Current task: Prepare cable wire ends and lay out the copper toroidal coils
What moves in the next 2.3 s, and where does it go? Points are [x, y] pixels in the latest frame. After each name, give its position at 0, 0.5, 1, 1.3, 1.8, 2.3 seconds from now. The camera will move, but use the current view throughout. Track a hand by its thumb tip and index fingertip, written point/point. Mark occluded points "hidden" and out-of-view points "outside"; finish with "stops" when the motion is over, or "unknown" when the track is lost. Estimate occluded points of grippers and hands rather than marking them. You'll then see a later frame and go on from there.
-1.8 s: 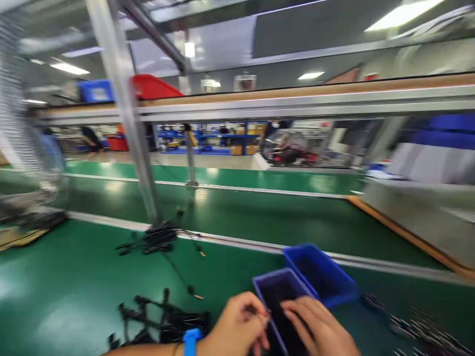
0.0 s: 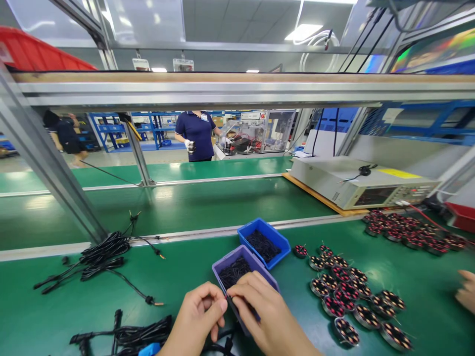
left hand: [227, 293]/[223, 307] [232, 301]/[223, 311] [232, 300]/[227, 308] [230, 297]/[226, 309] [230, 298]/[225, 309] [232, 301]/[227, 308]

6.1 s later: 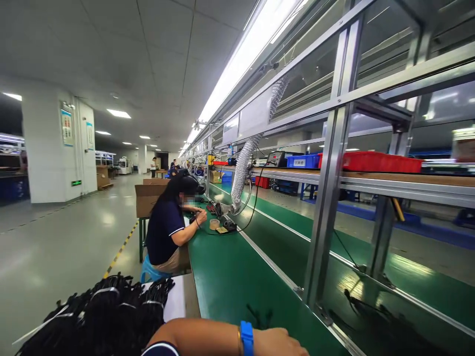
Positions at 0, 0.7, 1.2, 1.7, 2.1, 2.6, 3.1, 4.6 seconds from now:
bunch of black cables with colored wire ends: [271, 326] outside hidden hidden hidden hidden hidden hidden

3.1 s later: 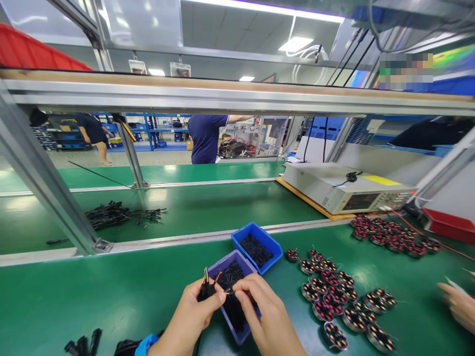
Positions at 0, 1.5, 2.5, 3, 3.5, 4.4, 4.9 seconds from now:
bunch of black cables with colored wire ends: [206, 293] [210, 294] [211, 299] [213, 298] [212, 294] [210, 297] [213, 308]
left hand: [227, 285]/[219, 296] [230, 289]/[223, 301] [234, 295]/[225, 309] [233, 294]/[227, 305] [228, 293]/[224, 292] [228, 291]/[222, 294] [224, 288]/[222, 295]
right hand: [241, 288]/[234, 295] [236, 289]/[225, 293] [241, 281]/[235, 284] [239, 284]/[232, 289] [236, 293]/[230, 298] [237, 320]/[236, 324] [235, 289]/[226, 288]

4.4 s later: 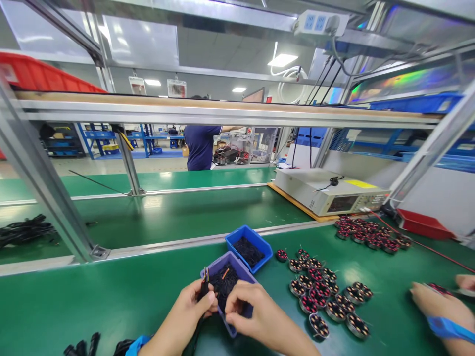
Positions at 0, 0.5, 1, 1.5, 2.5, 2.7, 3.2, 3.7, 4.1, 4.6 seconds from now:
purple bin of black sleeves: [228, 287] [231, 282] [230, 298] [225, 308] stops
bunch of black cables with colored wire ends: [206, 294] [208, 304] [200, 293] [200, 299] [203, 300] [202, 300] [206, 304] [208, 307] stops
left hand: [222, 286]/[217, 292] [218, 284]/[216, 293] [213, 275]/[214, 276] [219, 284]/[219, 294] [219, 279]/[216, 297] [220, 279]/[216, 297] [221, 286]/[220, 299] [226, 292]/[220, 307] stops
right hand: [231, 315]/[229, 318] [229, 288]/[221, 288] [216, 290]/[210, 300] [234, 277]/[228, 283] [235, 291]/[226, 290] [234, 289]/[225, 289] [231, 289]/[223, 293] [237, 283]/[232, 283] [236, 284]/[231, 286] [228, 286]/[224, 289]

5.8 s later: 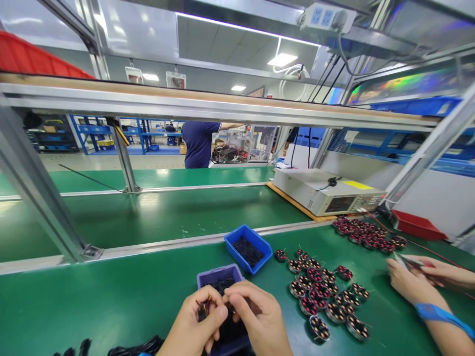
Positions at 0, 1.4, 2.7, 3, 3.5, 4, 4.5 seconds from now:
bunch of black cables with colored wire ends: [206, 312] [203, 305] [201, 300] [201, 303] [199, 299] stops
left hand: [227, 300]/[220, 313] [227, 304]/[217, 307] [218, 296]/[213, 306] [219, 300]/[216, 307] [221, 294]/[213, 304] stops
right hand: [229, 290]/[222, 299] [220, 312]/[222, 316] [237, 295]/[228, 291] [237, 299]/[229, 296] [231, 295]/[225, 293] [232, 294]/[229, 297] [231, 291]/[224, 299]

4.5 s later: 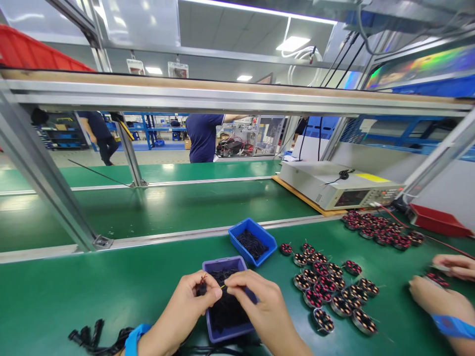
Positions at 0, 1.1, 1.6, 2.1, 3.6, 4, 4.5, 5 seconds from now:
bunch of black cables with colored wire ends: [202, 289] [204, 289] [206, 284] [214, 290] [212, 286] [206, 286] stops
left hand: [225, 286]/[216, 296] [220, 290]/[216, 291] [225, 289]/[219, 285] [218, 300]/[217, 288] [225, 288]/[218, 293] [224, 282]/[214, 291] stops
right hand: [234, 282]/[227, 289] [229, 284]/[220, 285] [227, 293]/[221, 295] [224, 290]/[225, 289] [233, 283]/[223, 289] [233, 285]/[224, 284] [234, 286]/[233, 291] [231, 288]/[230, 291]

